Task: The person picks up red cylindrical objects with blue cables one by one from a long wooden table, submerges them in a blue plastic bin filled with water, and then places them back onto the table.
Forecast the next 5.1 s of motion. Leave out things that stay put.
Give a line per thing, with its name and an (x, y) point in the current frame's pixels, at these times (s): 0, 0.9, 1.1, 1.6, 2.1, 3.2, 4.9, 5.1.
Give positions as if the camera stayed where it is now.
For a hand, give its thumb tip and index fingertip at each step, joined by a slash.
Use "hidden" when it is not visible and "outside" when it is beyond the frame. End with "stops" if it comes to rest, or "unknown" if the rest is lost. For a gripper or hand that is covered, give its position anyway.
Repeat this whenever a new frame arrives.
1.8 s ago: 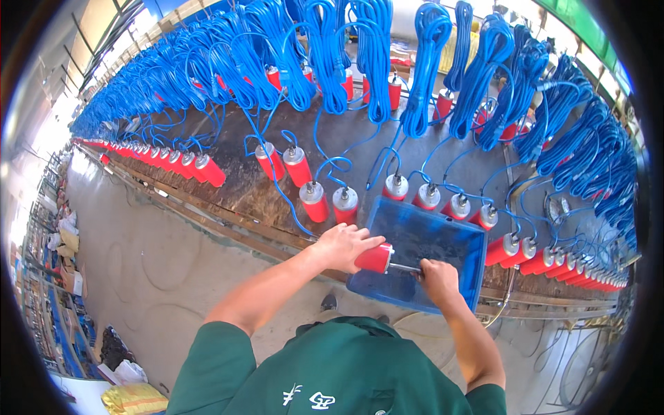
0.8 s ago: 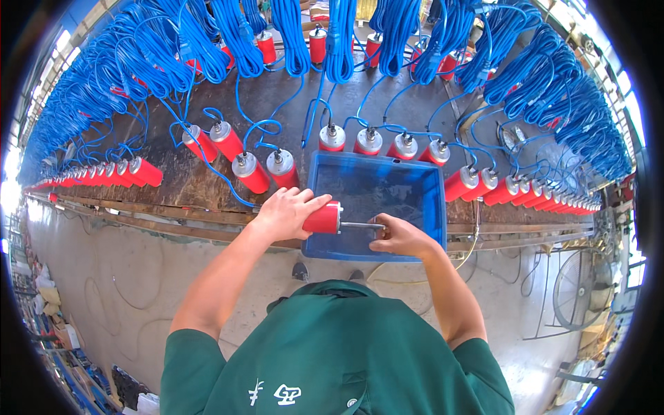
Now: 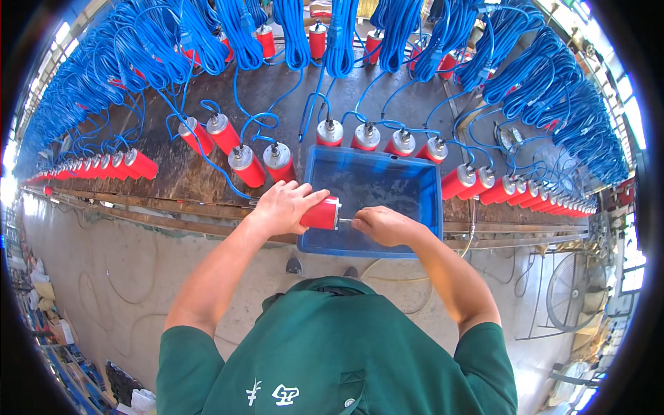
red cylinder with blue cable: (312, 212) (313, 212) (313, 211) (314, 211) (312, 208) (166, 169) (161, 166) (161, 166)
metal T-handle valve stem: (351, 220) (349, 220) (351, 213) (351, 206) (352, 209) (399, 230) (390, 223) (391, 225)
left hand: (305, 226)/(327, 187) (305, 225)/(328, 189) (305, 224)/(326, 188) (310, 223)/(311, 187) (290, 205)/(294, 183) (170, 155)/(151, 161) (196, 139)/(182, 129) (206, 134)/(187, 124)
right hand: (354, 225)/(359, 219) (352, 229)/(363, 223) (352, 219)/(362, 211) (331, 208)/(336, 207) (331, 214)/(337, 210) (389, 218)/(389, 222) (379, 220)/(382, 216) (376, 228)/(387, 216)

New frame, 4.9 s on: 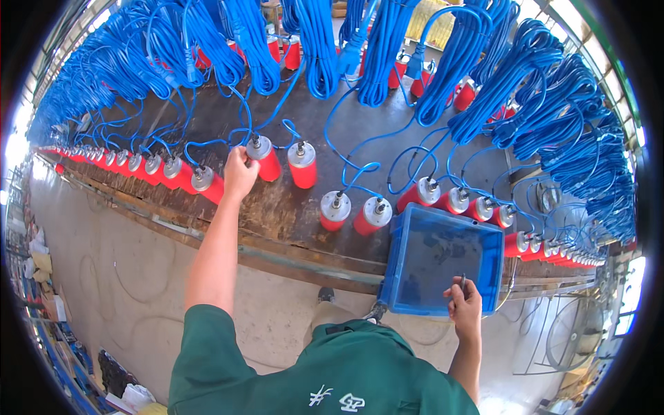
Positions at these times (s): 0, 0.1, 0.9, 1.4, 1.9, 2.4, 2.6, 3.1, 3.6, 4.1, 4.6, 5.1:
red cylinder with blue cable: (264, 158) (258, 160) (296, 262) (386, 276) (391, 277) (390, 275) (390, 275) (390, 272) (390, 272) (387, 271) (384, 267) (382, 267)
metal T-handle valve stem: (464, 285) (464, 287) (448, 297) (466, 288) (438, 285) (430, 290) (430, 289) (429, 286) (423, 283) (424, 284) stops
left hand: (255, 159)/(238, 142) (269, 156)/(244, 138) (280, 250)/(257, 239) (354, 257)/(352, 253) (359, 252)/(361, 250) (358, 252)/(358, 249) (357, 252)/(358, 249) (355, 249)/(359, 248) (356, 249)/(358, 246) (354, 249)/(355, 246) (350, 247)/(349, 243) (347, 247)/(346, 242)
right hand: (456, 283)/(456, 277) (452, 290)/(460, 277) (448, 312)/(446, 292) (468, 301)/(464, 282) (446, 290)/(445, 282) (437, 293)/(435, 286) (440, 291)/(437, 281) (447, 278)/(436, 272) (439, 272)/(434, 277) (437, 272)/(430, 287) (438, 278)/(429, 273) (435, 291)/(440, 270)

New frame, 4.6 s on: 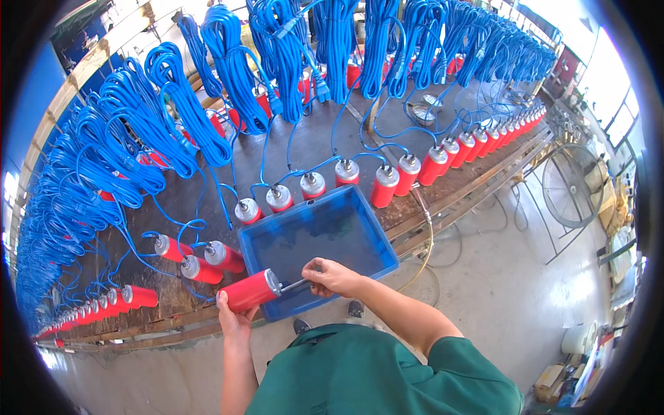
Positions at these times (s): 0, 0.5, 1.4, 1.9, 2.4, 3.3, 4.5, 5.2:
metal air chuck with yellow hose: (420, 199) (420, 199) (420, 199) (420, 199) (420, 199) (420, 199) (418, 201) (395, 227)
right hand: (304, 272)/(304, 272) (309, 284)/(303, 264) (301, 267)/(302, 268) (305, 271)/(314, 266) (304, 279)/(301, 265) (312, 276)/(300, 265) (421, 211)/(425, 207) (392, 220)/(391, 208)

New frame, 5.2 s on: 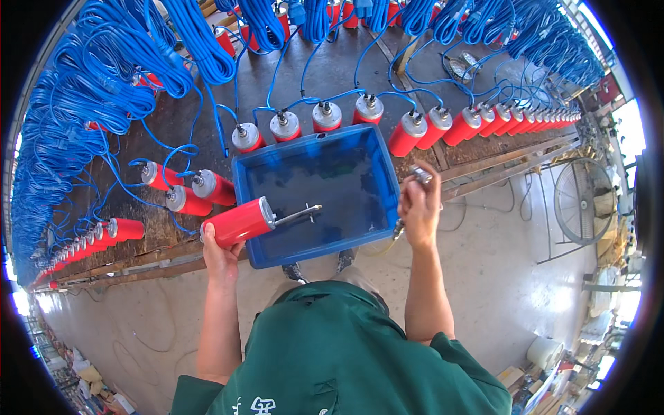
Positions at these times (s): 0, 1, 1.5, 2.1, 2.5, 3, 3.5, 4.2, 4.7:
red cylinder with blue cable: (239, 223) (239, 222) (243, 223) (309, 203) (302, 208) (300, 213) (309, 213) stops
metal T-handle valve stem: (299, 215) (295, 212) (300, 213) (335, 207) (354, 203) (353, 215) hidden hidden (358, 217)
metal air chuck with yellow hose: (415, 185) (330, 212) (382, 179) (489, 167) (491, 187) (471, 171) (436, 153) (445, 157) (445, 157)
left hand: (206, 221)/(220, 215) (208, 221)/(223, 215) (214, 221)/(226, 216) (277, 196)/(273, 196) (270, 200)/(267, 211) (262, 223)/(252, 223) (268, 227)/(259, 212) stops
right hand: (412, 176)/(414, 162) (327, 189)/(318, 195) (382, 166)/(380, 152) (478, 170)/(479, 175) (480, 187)/(479, 197) (467, 181)/(468, 184) (440, 170)/(443, 160) (445, 182)/(454, 171) (384, 198)/(391, 179)

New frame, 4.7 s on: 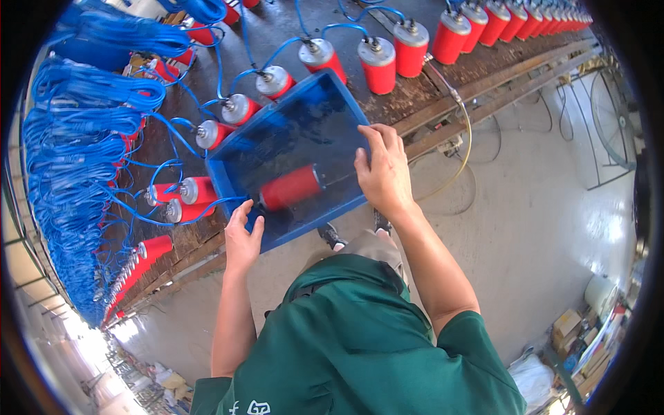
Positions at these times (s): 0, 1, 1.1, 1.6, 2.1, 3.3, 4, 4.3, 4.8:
red cylinder with blue cable: (289, 188) (289, 188) (289, 188) (303, 182) (295, 184) (233, 222) (235, 221) (239, 224) (242, 215)
metal T-handle valve stem: (338, 178) (338, 178) (338, 178) (345, 175) (334, 173) (273, 203) (280, 197) (286, 199) (318, 167)
left hand: (259, 214)/(250, 197) (233, 190)/(233, 174) (243, 188)/(242, 172) (302, 198)/(300, 162) (291, 201)/(292, 159) (245, 233)/(229, 194) (250, 230)/(233, 189) (251, 233)/(235, 193) (253, 227)/(236, 187)
right hand: (363, 149)/(364, 125) (373, 142)/(372, 121) (373, 142)/(371, 121) (368, 143)/(368, 124) (363, 143)/(364, 122) (286, 198)/(278, 172) (285, 178)/(290, 181) (302, 199)/(291, 179) (307, 164)/(312, 172)

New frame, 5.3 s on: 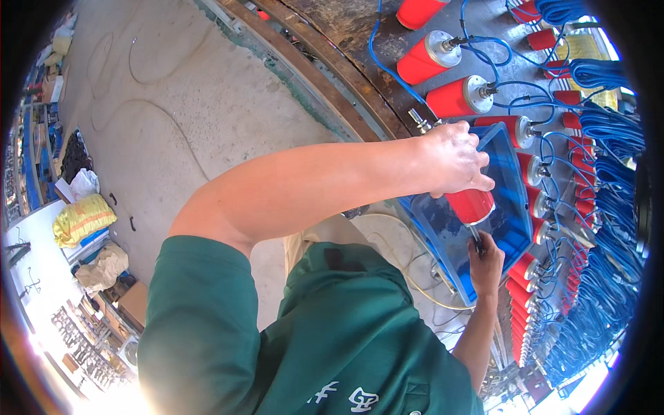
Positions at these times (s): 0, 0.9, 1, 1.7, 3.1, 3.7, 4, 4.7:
red cylinder with blue cable: (464, 191) (446, 183) (445, 181) (440, 173) (357, 50) outside outside outside
metal T-handle valve stem: (477, 241) (464, 227) (462, 224) (456, 218) (481, 252) (469, 263) (470, 247) (460, 268)
left hand: (437, 184)/(485, 181) (422, 179)/(481, 174) (420, 178)/(480, 173) (422, 175)/(478, 171) (371, 34)/(352, 11) outside outside (436, 18)/outside
right hand: (470, 237)/(477, 224) (464, 235)/(467, 222) (462, 234)/(466, 224) (451, 225)/(455, 220) (473, 239)/(477, 230) (468, 249)/(467, 246) (466, 237)/(465, 233) (456, 269)/(460, 262)

